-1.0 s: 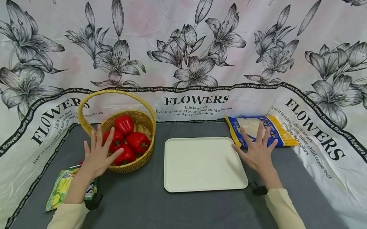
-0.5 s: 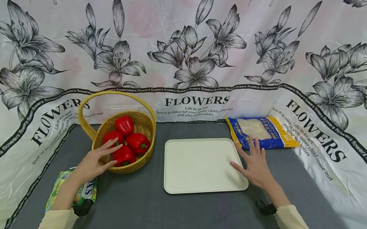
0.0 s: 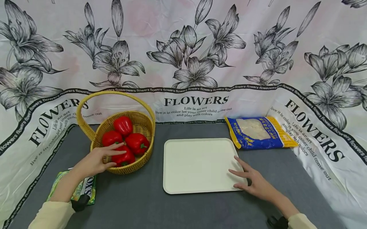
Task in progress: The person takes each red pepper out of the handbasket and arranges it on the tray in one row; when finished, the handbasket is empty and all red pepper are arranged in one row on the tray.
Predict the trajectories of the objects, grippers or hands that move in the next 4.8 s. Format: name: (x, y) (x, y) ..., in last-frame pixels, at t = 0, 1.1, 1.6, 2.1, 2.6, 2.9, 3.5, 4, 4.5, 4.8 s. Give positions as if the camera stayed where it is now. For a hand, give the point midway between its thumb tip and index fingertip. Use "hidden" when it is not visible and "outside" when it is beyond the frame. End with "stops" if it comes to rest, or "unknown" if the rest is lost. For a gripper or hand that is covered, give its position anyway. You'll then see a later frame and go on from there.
red bell pepper: (123, 156) (125, 156) (126, 151) (124, 149) (122, 150) (122, 151) (121, 147) (125, 143) (136, 142) (146, 144)
left hand: (126, 158) (128, 155) (127, 150) (126, 147) (126, 146) (127, 148) (125, 141) (128, 136) (137, 135) (149, 138)
right hand: (233, 176) (241, 185) stops

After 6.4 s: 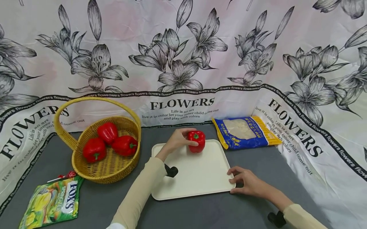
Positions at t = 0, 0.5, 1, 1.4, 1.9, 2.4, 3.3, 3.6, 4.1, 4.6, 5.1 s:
red bell pepper: (196, 141) (208, 140) (214, 139) stops
red bell pepper: (125, 146) (125, 146) (125, 146) (125, 146) (125, 146) (125, 146) (125, 146) (125, 146) (126, 146) (123, 145) (117, 145)
left hand: (200, 136) (212, 135) (218, 135) (217, 134) (217, 134) (211, 134) (146, 150) (131, 149) (133, 142) (130, 140) (119, 141)

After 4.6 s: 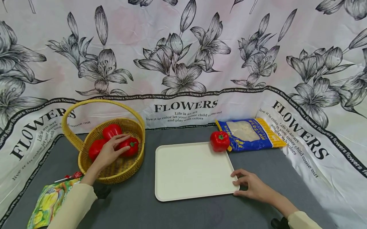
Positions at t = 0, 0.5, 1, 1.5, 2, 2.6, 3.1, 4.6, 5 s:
red bell pepper: (128, 146) (122, 147) (126, 149) (127, 150) (123, 150) (124, 147) (130, 147) (177, 146) (182, 143)
left hand: (134, 141) (124, 143) (129, 145) (133, 146) (129, 145) (129, 142) (134, 140) (181, 142) (187, 139)

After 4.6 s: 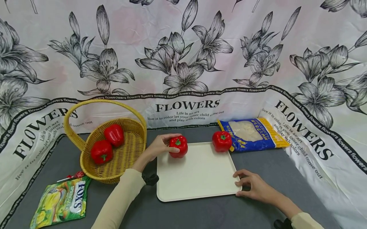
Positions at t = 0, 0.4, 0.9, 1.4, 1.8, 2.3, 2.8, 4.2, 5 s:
red bell pepper: (178, 146) (184, 143) (197, 141) (202, 142) (204, 142) stops
left hand: (183, 142) (189, 139) (203, 137) (208, 138) (210, 138) (211, 137) (210, 137) (142, 152) (109, 150)

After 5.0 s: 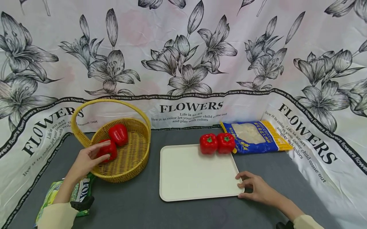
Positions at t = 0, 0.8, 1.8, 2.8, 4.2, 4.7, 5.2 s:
red bell pepper: (107, 151) (113, 149) (114, 148) (128, 148) (128, 151) (131, 149) (135, 145)
left hand: (114, 149) (118, 153) (118, 147) (131, 145) (131, 148) (133, 145) (137, 141)

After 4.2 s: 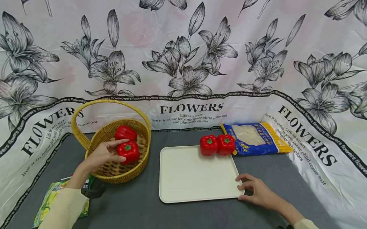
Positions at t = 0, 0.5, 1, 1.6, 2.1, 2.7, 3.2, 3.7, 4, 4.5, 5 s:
red bell pepper: (128, 152) (131, 150) (135, 146) (151, 146) (173, 149) (184, 146) (191, 145) stops
left hand: (131, 148) (133, 145) (137, 142) (153, 142) (176, 144) (188, 143) (195, 141) (194, 140) (180, 146) (127, 128) (119, 129)

